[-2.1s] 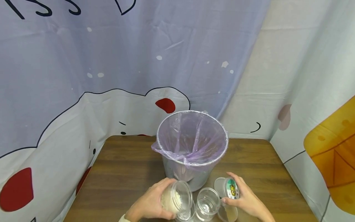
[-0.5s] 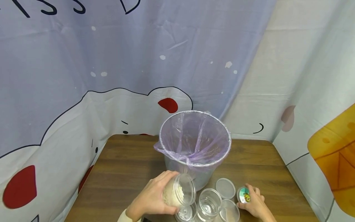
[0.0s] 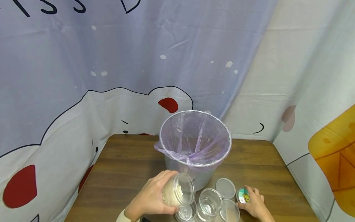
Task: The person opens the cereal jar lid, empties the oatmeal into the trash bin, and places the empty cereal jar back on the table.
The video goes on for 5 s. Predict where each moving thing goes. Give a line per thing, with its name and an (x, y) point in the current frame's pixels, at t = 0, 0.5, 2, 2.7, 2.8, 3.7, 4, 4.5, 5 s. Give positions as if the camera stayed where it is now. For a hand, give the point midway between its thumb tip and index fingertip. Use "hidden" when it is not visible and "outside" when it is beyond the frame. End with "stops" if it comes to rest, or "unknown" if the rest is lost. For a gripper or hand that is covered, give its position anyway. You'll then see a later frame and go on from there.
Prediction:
clear plastic cereal jar: (177, 191) (177, 189) (175, 183) (176, 182) (176, 181) (175, 179) (174, 178) (172, 176) (171, 174)
left hand: (177, 189) (176, 188) (175, 181) (176, 180) (176, 180) (175, 178) (175, 176) (174, 174) (173, 173)
right hand: (237, 193) (238, 191) (237, 188) (238, 178) (237, 177) (235, 162) (233, 157) (232, 152) (233, 146)

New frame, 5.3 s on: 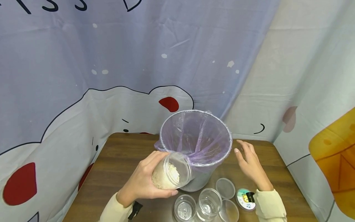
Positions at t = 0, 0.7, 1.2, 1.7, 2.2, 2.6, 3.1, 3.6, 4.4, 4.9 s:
clear plastic cereal jar: (170, 172) (169, 167) (167, 162) (165, 157) (164, 148) (166, 143) (166, 135) (168, 129) (170, 125) (170, 125)
left hand: (173, 171) (172, 166) (170, 161) (167, 156) (166, 148) (167, 143) (167, 136) (169, 130) (171, 124) (171, 124)
right hand: (233, 144) (234, 133) (229, 128) (222, 124) (221, 129) stops

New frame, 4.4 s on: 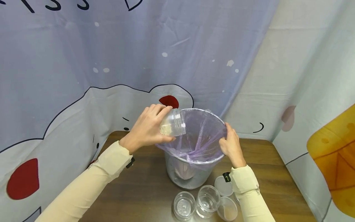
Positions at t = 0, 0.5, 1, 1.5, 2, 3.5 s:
clear plastic cereal jar: (171, 123) (171, 123) (172, 124) (171, 123) (175, 121) (177, 118)
left hand: (171, 122) (171, 122) (172, 125) (169, 123) (172, 120) (176, 115)

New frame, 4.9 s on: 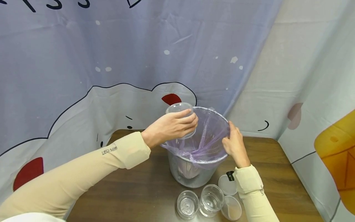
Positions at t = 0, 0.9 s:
left hand: (188, 121) (180, 122)

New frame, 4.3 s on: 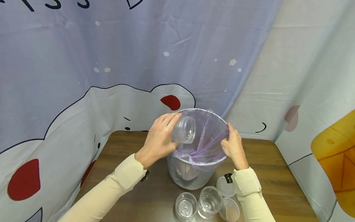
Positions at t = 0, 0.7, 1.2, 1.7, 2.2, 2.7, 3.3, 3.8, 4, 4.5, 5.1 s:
clear plastic cereal jar: (181, 128) (175, 126) (170, 130) (169, 137) (166, 146) (161, 154) (160, 165) (160, 174) (159, 179) (156, 187) (157, 192)
left hand: (177, 128) (175, 128) (170, 131) (170, 138) (167, 147) (163, 155) (161, 165) (160, 174) (160, 178) (157, 185) (158, 190)

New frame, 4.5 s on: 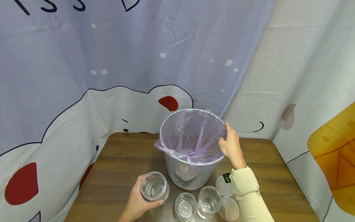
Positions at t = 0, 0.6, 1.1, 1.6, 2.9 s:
clear plastic cereal jar: (155, 187) (156, 193) (157, 198) (158, 201) hidden
left hand: (156, 186) (157, 191) (158, 196) (158, 199) unknown

